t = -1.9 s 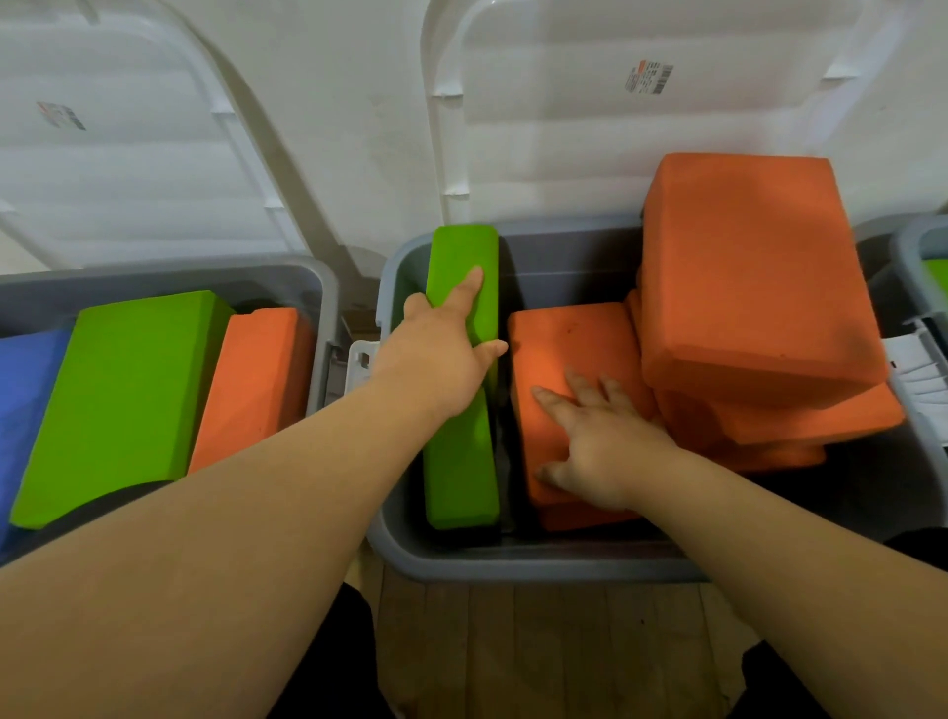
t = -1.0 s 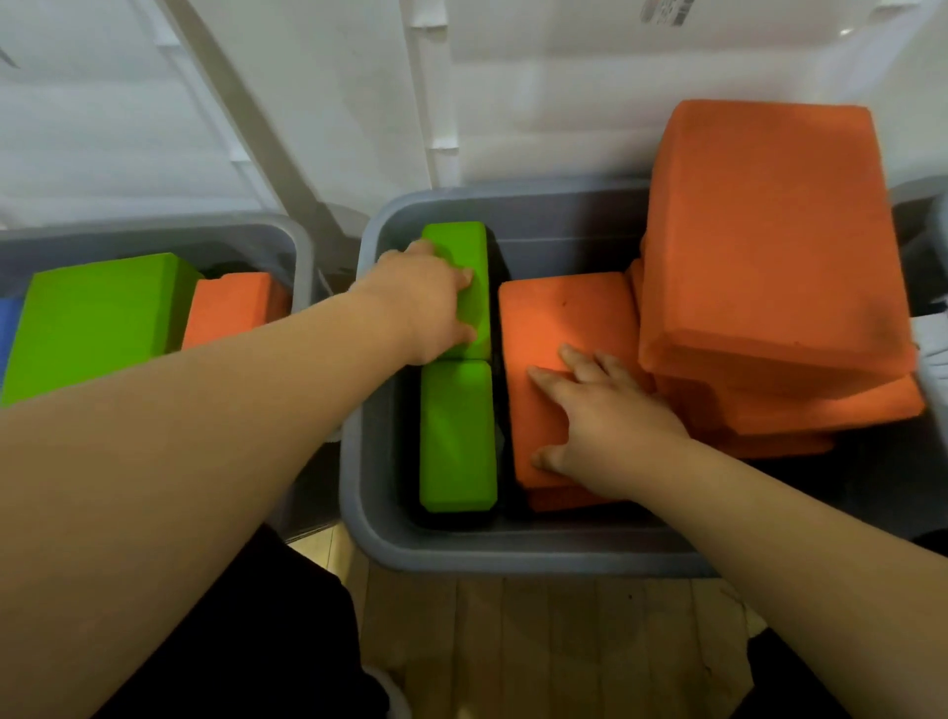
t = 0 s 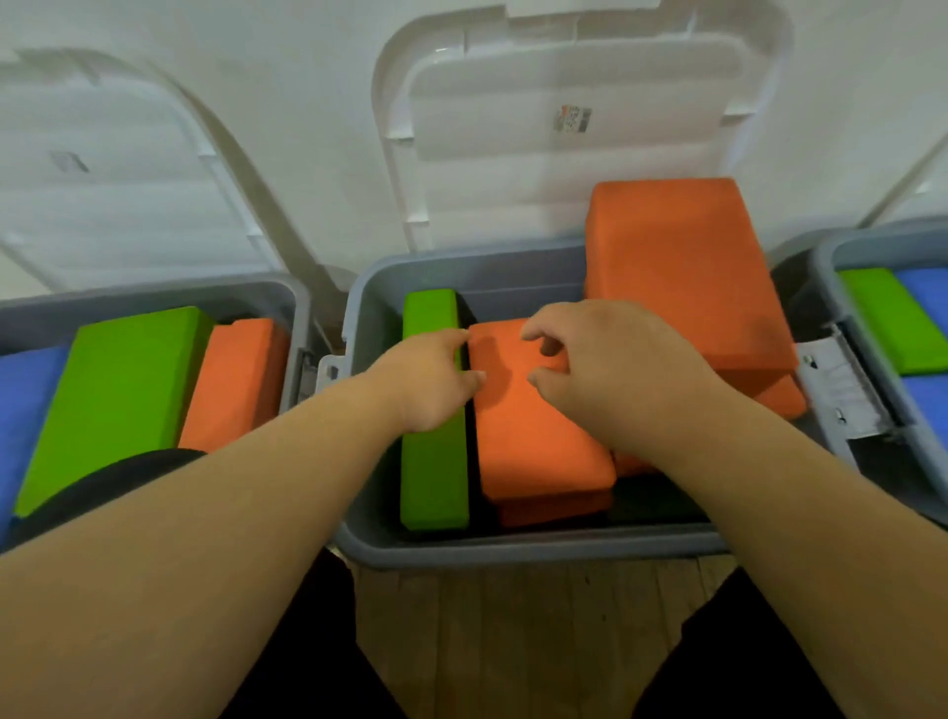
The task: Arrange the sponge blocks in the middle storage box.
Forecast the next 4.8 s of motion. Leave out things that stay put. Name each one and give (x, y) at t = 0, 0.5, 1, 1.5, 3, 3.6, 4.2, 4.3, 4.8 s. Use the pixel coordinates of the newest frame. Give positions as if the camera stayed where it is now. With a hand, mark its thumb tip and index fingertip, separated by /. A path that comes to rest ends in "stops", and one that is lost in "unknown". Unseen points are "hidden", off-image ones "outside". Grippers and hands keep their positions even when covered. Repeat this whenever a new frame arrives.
green sponge block: (434, 471) (434, 471) (434, 471) (434, 471) (427, 458) (424, 459) (413, 466) stops
orange sponge block: (536, 408) (540, 408) (547, 391) (520, 247) (734, 228) stops
orange sponge block: (552, 508) (552, 508) (552, 508) (552, 508) (524, 440) (522, 438) (479, 369) (462, 319) (364, 284)
left hand: (482, 371)/(466, 330) (542, 426)/(494, 399) (550, 442)/(480, 362) (505, 271)/(434, 215) (435, 483)/(439, 400) (433, 487)/(436, 400) (448, 426)/(401, 323) (439, 403)/(378, 296) (365, 332)/(279, 247)
right hand: (536, 369)/(520, 329) (618, 360)/(633, 261) (607, 350)/(616, 259) (638, 313)/(687, 186) (510, 491)/(573, 429) (506, 476)/(576, 438) (478, 428)/(533, 307) (464, 401)/(534, 270) (499, 436)/(545, 394)

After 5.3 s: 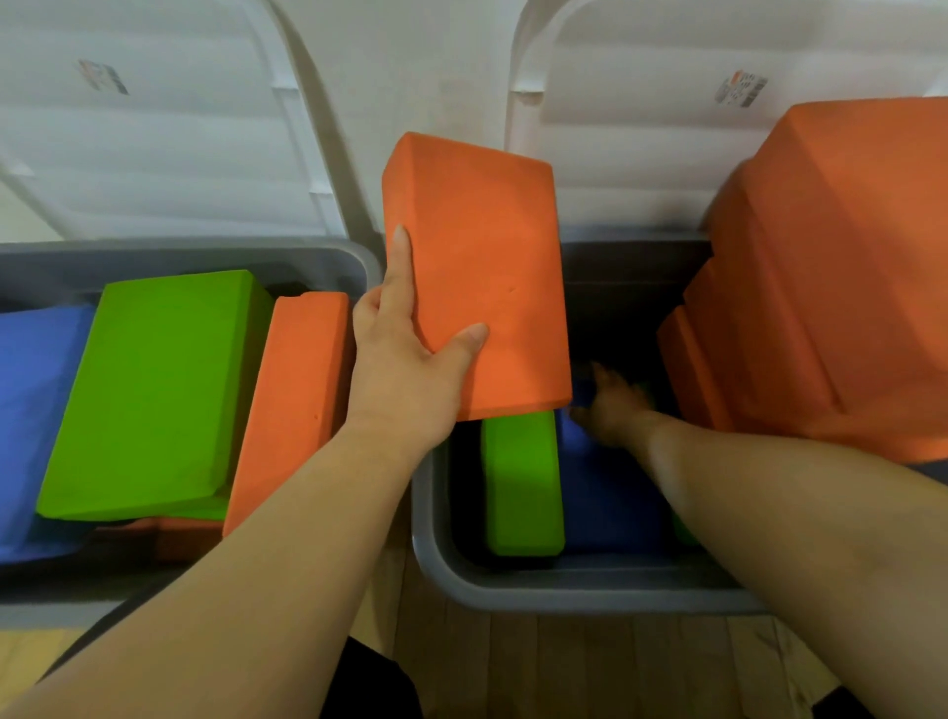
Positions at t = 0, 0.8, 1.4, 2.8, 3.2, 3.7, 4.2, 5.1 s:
green sponge block: (521, 482) (521, 482) (521, 482) (494, 512) (500, 518) (559, 510) stops
orange sponge block: (881, 237) (881, 237) (881, 237) (881, 237) (881, 237) (881, 237) (917, 242) (751, 192)
orange sponge block: (478, 277) (473, 271) (471, 266) (658, 355) (647, 473) (673, 473) stops
blue sponge block: (612, 482) (625, 485) (590, 470) (565, 480) (576, 475) (605, 484) stops
left hand: (474, 322)/(385, 226) (468, 312)/(385, 212) (469, 306)/(386, 210) (558, 500)/(555, 389) (556, 506)/(556, 400) (596, 435)/(587, 323) (846, 483)/(816, 283) (851, 227)/(813, 116)
right hand: (565, 404)/(598, 359) (576, 402)/(592, 343) (572, 435)/(621, 367) (663, 379)/(738, 245) (614, 438)/(634, 383) (728, 447)/(724, 361) outside (791, 324)/(830, 254)

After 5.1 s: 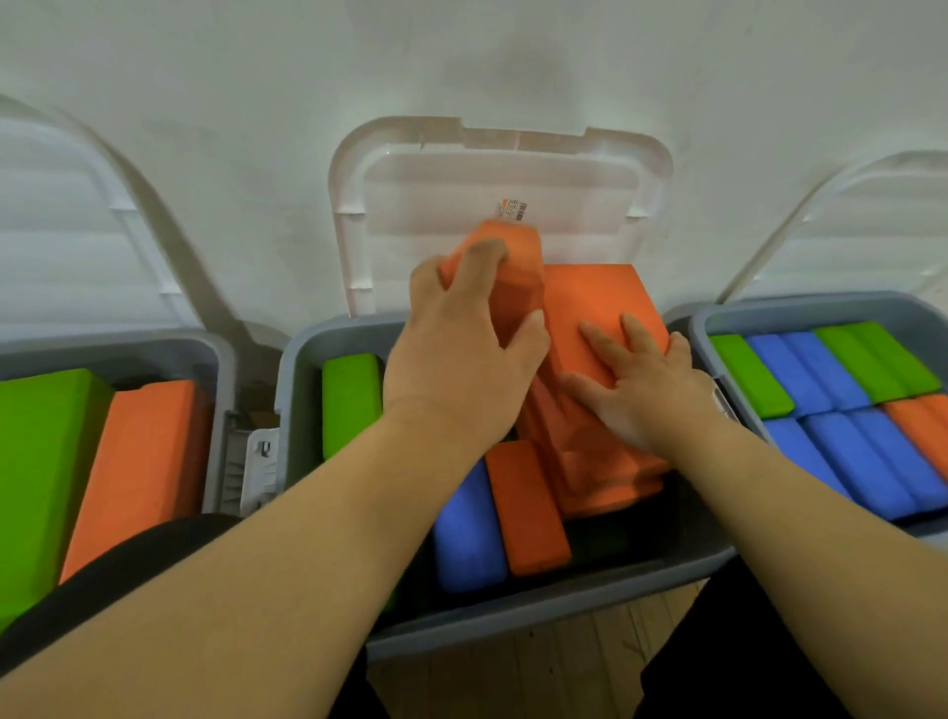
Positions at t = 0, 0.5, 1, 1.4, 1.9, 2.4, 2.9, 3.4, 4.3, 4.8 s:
orange sponge block: (496, 289) (476, 373) (466, 369) (432, 386) (446, 375) (495, 414) stops
orange sponge block: (600, 338) (600, 338) (600, 338) (600, 338) (600, 338) (609, 342) (537, 310) (522, 370) (494, 332) (478, 365)
orange sponge block: (600, 460) (600, 460) (600, 460) (600, 460) (600, 460) (600, 460) (619, 390) (616, 392) (611, 392) (599, 391)
left hand: (539, 315)/(506, 246) (506, 320)/(480, 263) (486, 353)/(457, 262) (438, 353)/(399, 312) (476, 425)/(437, 372) (625, 458)/(557, 349) (547, 293)/(502, 238) (559, 291)/(524, 259) (528, 300)/(486, 228) (498, 325)/(457, 270)
right hand: (561, 375)/(585, 321) (560, 381)/(587, 324) (563, 377)/(591, 321) (556, 380)/(585, 322) (562, 375)/(591, 321) (630, 356)/(617, 316) (544, 423)/(574, 364) (552, 414)/(577, 362) (552, 414)/(578, 361) (574, 393)/(593, 353)

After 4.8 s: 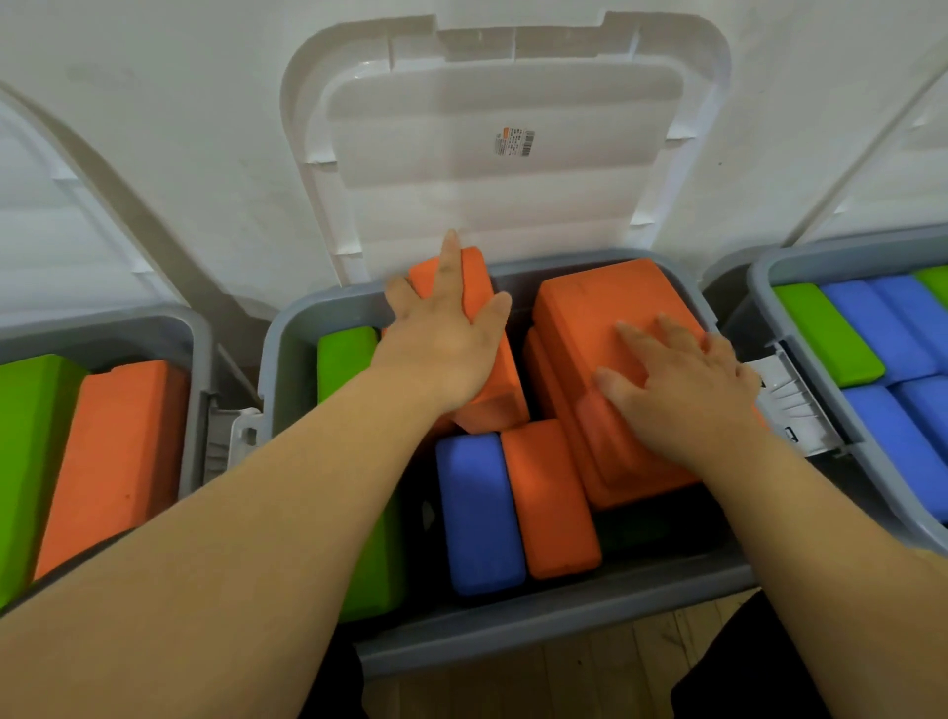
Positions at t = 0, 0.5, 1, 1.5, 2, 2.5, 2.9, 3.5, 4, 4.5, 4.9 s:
orange sponge block: (471, 341) (470, 364) (531, 319) stops
orange sponge block: (630, 363) (618, 352) (625, 360) (469, 366) (435, 396) (487, 507) stops
orange sponge block: (615, 482) (615, 482) (615, 482) (615, 482) (618, 389) (629, 238) (446, 331) (439, 341) (489, 458) stops
blue sponge block: hidden hidden hidden hidden hidden (656, 466) (594, 407) (621, 402) (577, 215) (463, 274) (455, 263)
green sponge block: (637, 526) (637, 526) (637, 526) (637, 526) (637, 526) (637, 526) (637, 526) (637, 526) (637, 526) (597, 463) (599, 448)
left hand: (499, 290)/(448, 223) (486, 374)/(460, 325) (559, 397)/(499, 327) (510, 411)/(431, 301) (516, 442)/(458, 357) (569, 274)/(494, 149) (505, 363)/(452, 285) (502, 371)/(446, 293) (616, 230)/(546, 87) (565, 302)/(529, 219) (549, 294)/(509, 213)
right hand: (598, 366)/(624, 316) (589, 362)/(632, 304) (605, 352)/(669, 297) (561, 374)/(545, 319) (624, 388)/(685, 315) (678, 285)/(702, 223) (591, 441)/(651, 401) (635, 389)/(680, 349) (662, 250)/(659, 214) (594, 459)/(644, 426) (595, 460)/(638, 401)

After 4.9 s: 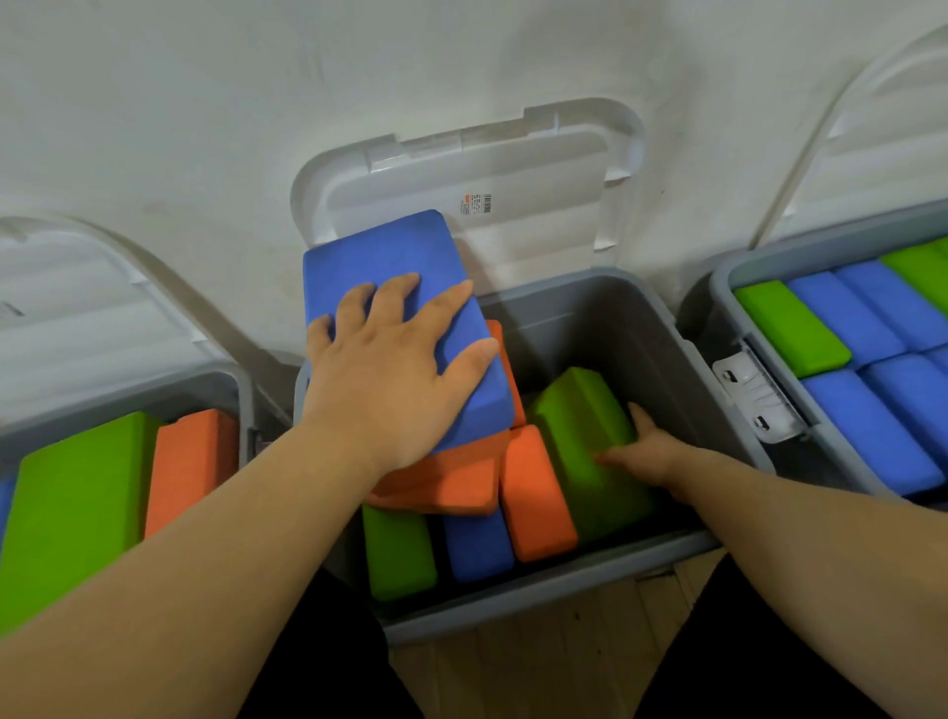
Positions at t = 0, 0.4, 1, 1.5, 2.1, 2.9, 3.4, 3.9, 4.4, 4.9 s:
orange sponge block: (444, 494) (444, 494) (444, 494) (444, 494) (444, 494) (444, 494) (444, 494) (444, 494) (461, 421) (470, 380)
orange sponge block: (444, 464) (444, 464) (444, 464) (444, 464) (381, 336) (416, 363) (413, 363) (416, 360) (456, 337) (626, 270)
blue sponge block: (403, 329) (400, 340) (396, 342) (375, 311) (561, 224) (671, 411) (656, 445) (649, 441) (626, 339) (626, 339)
green sponge block: (590, 452) (584, 447) (614, 435) (594, 462) stops
left hand: (483, 338)/(459, 276) (484, 344)/(461, 279) (486, 342)/(462, 277) (442, 350)/(413, 294) (435, 425)/(358, 313) (497, 420)/(425, 344) (499, 428)/(430, 335) (503, 420)/(429, 332) (496, 415)/(390, 325) (529, 470)/(480, 380)
right hand: (587, 463)/(628, 405) (598, 494)/(617, 414) (600, 363)/(621, 328) (554, 379)/(612, 342) (599, 268)/(666, 170) (645, 402)/(648, 363) (622, 429)/(635, 379) (605, 418)/(619, 370) (516, 338)/(532, 296) (677, 256)/(691, 177)

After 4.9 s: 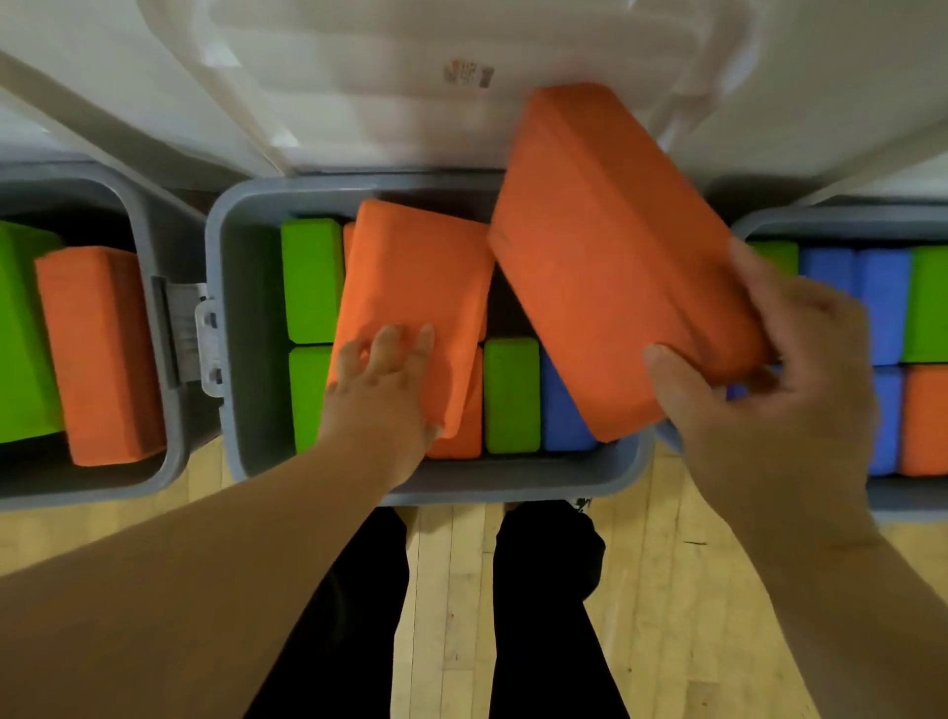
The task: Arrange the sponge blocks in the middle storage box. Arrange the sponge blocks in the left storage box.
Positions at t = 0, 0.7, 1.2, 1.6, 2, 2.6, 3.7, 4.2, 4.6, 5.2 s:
orange sponge block: (410, 311) (415, 311) (418, 312) (422, 311) (431, 317) (551, 278) (565, 320) (536, 279) (499, 277) (494, 280)
orange sponge block: (622, 259) (594, 298) (570, 271) (564, 270) (578, 257) (578, 257) (578, 257) (578, 257) (567, 280) (568, 268)
left hand: (446, 419)/(422, 313) (441, 416)/(428, 313) (445, 414)/(430, 311) (440, 418)/(426, 314) (412, 415)/(372, 312) (574, 413)/(498, 310) (548, 381)/(523, 311) (509, 288)/(503, 195) (491, 323)/(486, 241) (456, 354)/(441, 267)
right hand: (658, 355)/(742, 248) (598, 316)/(680, 217) (545, 250)/(586, 181) (527, 263)/(560, 206) (480, 384)/(496, 342) (600, 347)/(636, 252) (568, 318)/(596, 250) (561, 254)/(578, 233) (544, 363)/(563, 278) (512, 355)/(537, 280)

